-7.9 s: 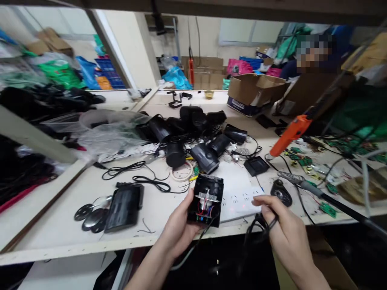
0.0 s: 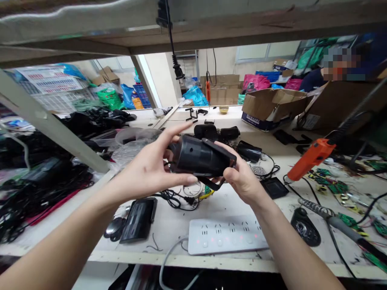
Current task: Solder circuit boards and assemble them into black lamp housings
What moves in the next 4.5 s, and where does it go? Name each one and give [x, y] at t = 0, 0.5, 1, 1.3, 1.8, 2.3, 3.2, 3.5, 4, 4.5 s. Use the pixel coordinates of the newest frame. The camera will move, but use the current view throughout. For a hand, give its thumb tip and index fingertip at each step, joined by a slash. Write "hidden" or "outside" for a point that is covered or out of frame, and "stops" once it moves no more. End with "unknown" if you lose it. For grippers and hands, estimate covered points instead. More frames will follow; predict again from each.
black lamp housing with cord: [201, 157] [224, 187] [234, 194] [234, 194] [239, 195] [230, 197] [236, 195] [237, 193] [234, 194] [231, 192]
orange electric screwdriver: [310, 159] [310, 159] [310, 159] [310, 159] [310, 159] [310, 159] [292, 165] [285, 167] [285, 174] [300, 168]
left hand: [196, 179]/[190, 128] [227, 203]/[211, 183] [233, 211]/[222, 186] [232, 211]/[223, 185] [190, 226]/[187, 226] [220, 215]/[211, 187] [233, 205]/[231, 187] [237, 204]/[236, 185] [235, 209]/[232, 185] [230, 205]/[225, 183]
right hand: [224, 168]/[214, 143] [237, 168]/[233, 179] [244, 177]/[237, 184] [240, 179]/[238, 186] [243, 177]/[244, 190] [235, 177]/[238, 192] unknown

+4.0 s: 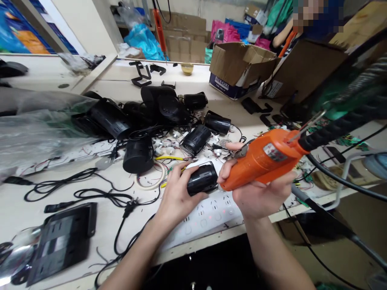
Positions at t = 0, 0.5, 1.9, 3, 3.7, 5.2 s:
black lamp housing with cord: [201, 178] [197, 176] [202, 177] [204, 175] [191, 184] [184, 181]
orange electric screwdriver: [263, 160] [271, 144] [247, 186] [231, 148] [203, 156] hidden
left hand: [203, 192]/[198, 168] [197, 190]/[190, 167] [209, 181]/[208, 165] [210, 182]/[204, 169] [190, 196]/[184, 174] [189, 191]/[184, 175]
right hand: [295, 168]/[226, 147] [289, 142]/[260, 134] [246, 193]/[217, 171] [250, 162]/[214, 144] [232, 165]/[190, 144] unknown

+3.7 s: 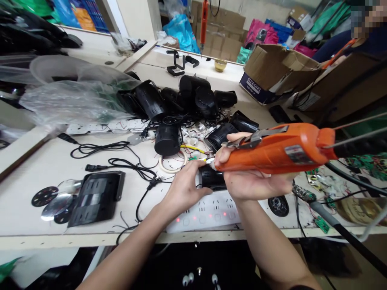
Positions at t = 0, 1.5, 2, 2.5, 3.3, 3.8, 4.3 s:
black lamp housing with cord: [214, 177] [209, 173] [213, 174] [217, 176] [215, 171] stops
orange electric screwdriver: [275, 151] hidden hidden [300, 145] [317, 139] stops
left hand: [209, 188]/[207, 166] [209, 184]/[207, 168] [213, 183]/[208, 167] [189, 190]/[184, 162] [204, 186]/[206, 162] [205, 186]/[205, 156] [203, 184]/[204, 158]

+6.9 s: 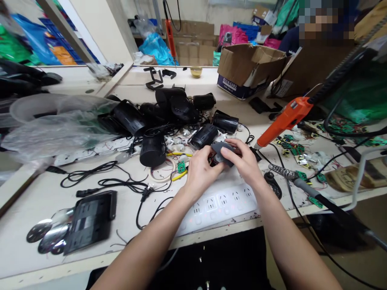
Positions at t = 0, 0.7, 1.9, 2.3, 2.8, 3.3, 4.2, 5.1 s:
black lamp housing with cord: [218, 160] [207, 171] [203, 170] [210, 171] [213, 169] [215, 168] [220, 170] [207, 170]
metal bracket with black pattern disc: hidden hidden [216, 166] [223, 164] [226, 163] [229, 163] [232, 167] [225, 171]
small green circuit board: hidden hidden hidden hidden hidden hidden [217, 169] [206, 176]
left hand: [222, 161]/[218, 156] [202, 170]/[192, 152] [205, 174]/[200, 160] [214, 170]/[215, 171] [214, 170]/[212, 162] [216, 172]/[218, 166] [218, 179]/[226, 165] [203, 182]/[203, 180]

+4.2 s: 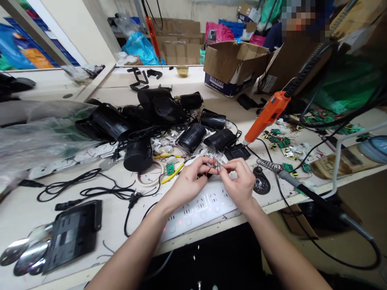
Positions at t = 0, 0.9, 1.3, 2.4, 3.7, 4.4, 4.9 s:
black lamp housing with cord: [207, 169] [195, 170] stops
metal bracket with black pattern disc: [219, 165] [211, 170] [200, 197] [210, 178] [201, 187] [221, 171] [219, 163]
small green circuit board: [204, 168] [195, 176] [186, 177] [187, 177] [186, 178] [192, 177] [198, 178]
left hand: [206, 178]/[213, 164] [191, 183]/[192, 181] [181, 186]/[183, 182] [181, 182]/[185, 178] [178, 178]/[182, 174] [199, 181]/[198, 169] [202, 181]/[202, 176]
right hand: [225, 166]/[222, 171] [217, 183]/[212, 187] [206, 212]/[201, 217] [215, 190]/[211, 196] [206, 198]/[204, 207] [229, 181]/[224, 190] [229, 172]/[225, 181]

